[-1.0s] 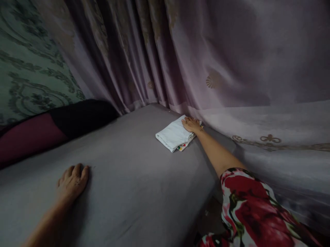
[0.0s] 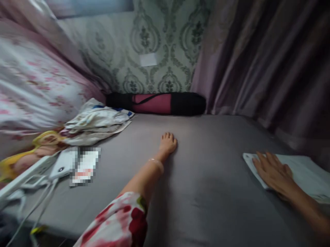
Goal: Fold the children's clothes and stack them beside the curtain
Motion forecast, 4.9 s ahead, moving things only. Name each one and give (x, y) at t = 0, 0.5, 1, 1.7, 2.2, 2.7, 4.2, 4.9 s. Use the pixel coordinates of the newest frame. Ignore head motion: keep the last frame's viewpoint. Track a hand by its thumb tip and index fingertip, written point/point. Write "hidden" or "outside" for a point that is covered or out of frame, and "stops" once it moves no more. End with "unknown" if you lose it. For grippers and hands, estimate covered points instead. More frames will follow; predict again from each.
white baby shirt with blue trim: (98, 118) (98, 118) (98, 118) (98, 118) (98, 118) hidden (180, 118) (178, 140)
left hand: (175, 139)/(173, 135) (175, 138)/(171, 134) (174, 139)/(171, 136) (99, 121)/(97, 116) (96, 120)/(92, 116) unknown

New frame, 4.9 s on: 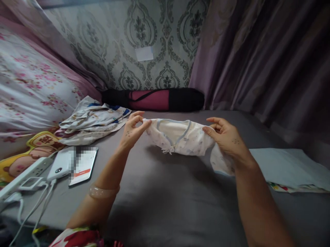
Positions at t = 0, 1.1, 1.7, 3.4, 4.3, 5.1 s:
white baby shirt with blue trim: (178, 138) (173, 159) (173, 158) (174, 135) (175, 125) (176, 127)
left hand: (150, 122)/(146, 126) (154, 151)/(155, 150) (156, 150)/(156, 151) (149, 111)/(146, 110) (150, 107)/(150, 107) (143, 108)/(144, 106)
right hand: (203, 126)/(205, 121) (191, 155)/(190, 156) (189, 154)/(189, 156) (198, 113)/(200, 114) (201, 113)/(201, 113) (211, 111)/(209, 106)

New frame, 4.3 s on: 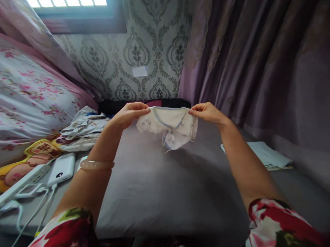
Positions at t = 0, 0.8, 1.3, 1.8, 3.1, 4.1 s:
white baby shirt with blue trim: (169, 127) (171, 129) (170, 173) (167, 167) (166, 148) (164, 145)
left hand: (151, 111)/(150, 112) (146, 112)/(146, 110) (141, 128)/(141, 131) (152, 140)/(152, 141) (161, 134)/(160, 132) (174, 151)/(174, 147)
right hand: (187, 114)/(188, 115) (193, 113)/(193, 111) (187, 127)/(185, 130) (181, 140)/(180, 141) (170, 134)/(172, 130) (188, 147)/(184, 143)

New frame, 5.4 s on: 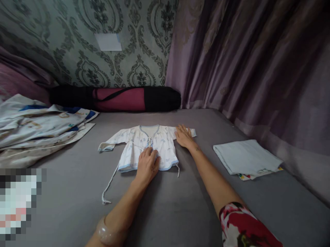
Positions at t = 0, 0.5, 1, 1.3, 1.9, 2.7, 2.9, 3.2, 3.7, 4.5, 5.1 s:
left hand: (158, 158)/(158, 153) (158, 156)/(159, 153) (116, 139)/(117, 138) (103, 144)/(99, 146) (105, 144)/(105, 143) (104, 141)/(105, 143) (103, 146)/(106, 142) (100, 147)/(103, 141) unknown
right hand: (177, 132)/(176, 127) (171, 132)/(170, 127) (175, 129)/(177, 126) (146, 129)/(144, 127) (143, 131)/(146, 128) (146, 132)/(146, 129) (149, 132)/(147, 129) (146, 131)/(143, 130) (142, 126)/(143, 124) (137, 133)/(139, 128) (130, 135)/(134, 129)

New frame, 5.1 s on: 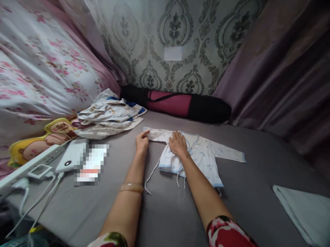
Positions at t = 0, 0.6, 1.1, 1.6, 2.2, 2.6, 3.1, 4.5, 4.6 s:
left hand: (148, 137)/(149, 131) (149, 127)/(147, 129) (146, 129)/(144, 128) (163, 137)/(163, 132) (150, 133)/(149, 129) (150, 134)/(150, 131) (149, 133)/(147, 130) (179, 165)/(180, 163) (178, 162)/(179, 161)

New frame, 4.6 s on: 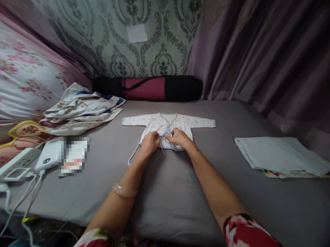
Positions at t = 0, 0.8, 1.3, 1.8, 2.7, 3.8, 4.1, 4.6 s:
left hand: (158, 138)/(159, 137) (167, 138)/(168, 140) (169, 142)/(171, 146) (148, 144)/(147, 144) (147, 140)/(143, 142) (141, 145)/(138, 144) (140, 148)/(139, 144) (162, 143)/(165, 141)
right hand: (167, 137)/(171, 136) (171, 131)/(172, 131) (170, 131)/(168, 132) (166, 133)/(162, 135) (155, 144)/(152, 144) (162, 137)/(165, 130) (168, 130)/(168, 124) (189, 143)/(192, 149)

